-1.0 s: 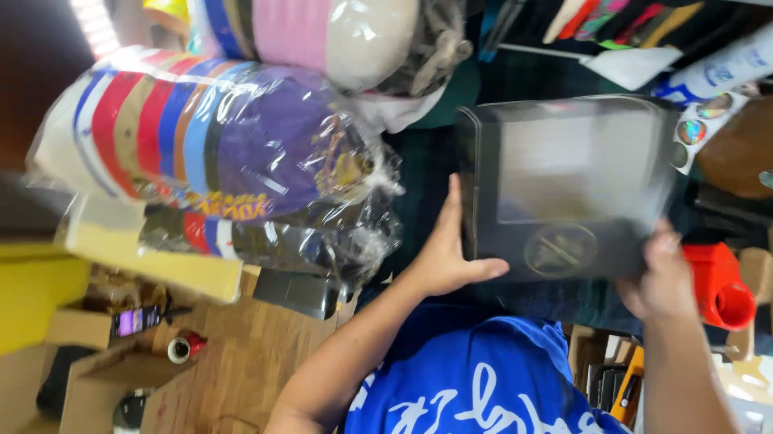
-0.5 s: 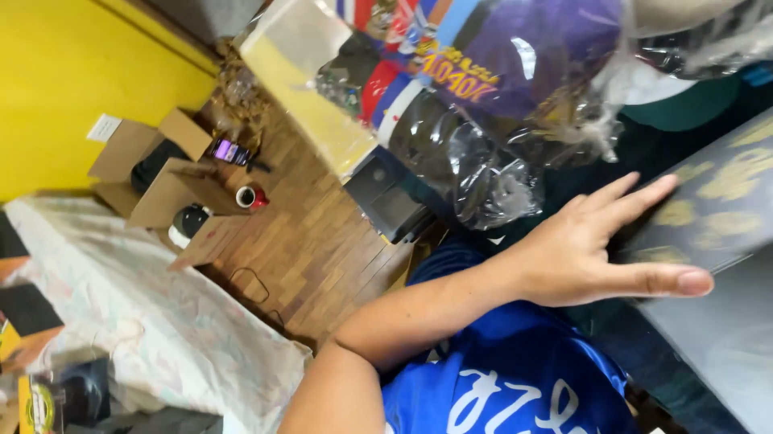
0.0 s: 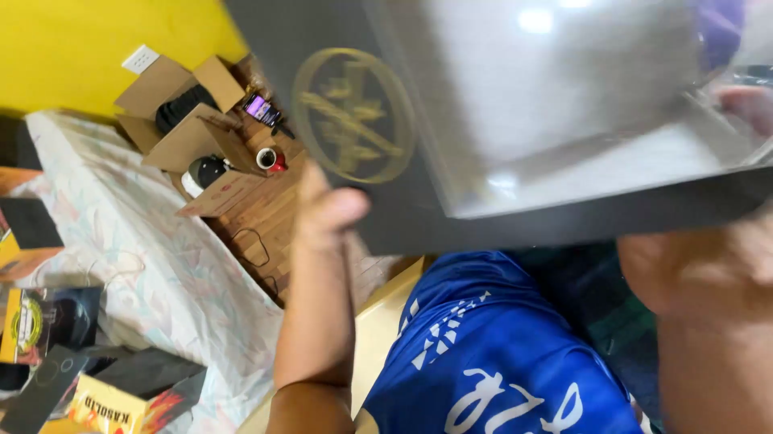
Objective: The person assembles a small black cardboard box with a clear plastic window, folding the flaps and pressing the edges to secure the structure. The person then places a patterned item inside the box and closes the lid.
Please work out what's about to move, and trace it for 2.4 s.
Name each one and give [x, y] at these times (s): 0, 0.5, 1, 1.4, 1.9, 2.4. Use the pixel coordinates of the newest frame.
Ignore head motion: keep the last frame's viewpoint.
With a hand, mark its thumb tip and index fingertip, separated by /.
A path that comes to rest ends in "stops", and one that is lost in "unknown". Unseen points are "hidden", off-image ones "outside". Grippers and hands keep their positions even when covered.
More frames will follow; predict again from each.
black cardboard box with clear window: [519, 115] [308, 103] [304, 149] [250, 181] [305, 205] [304, 139]
left hand: [358, 201]/[353, 123] [185, 228]/[230, 157] [242, 219]/[259, 202] [206, 226]/[207, 242] [272, 215]/[245, 226] [276, 141]/[242, 146]
right hand: [639, 177]/[722, 112] [391, 130]/[410, 100] [345, 219]/[358, 187] [376, 264]/[378, 224] [532, 251]/[537, 234] [561, 252]/[565, 243]

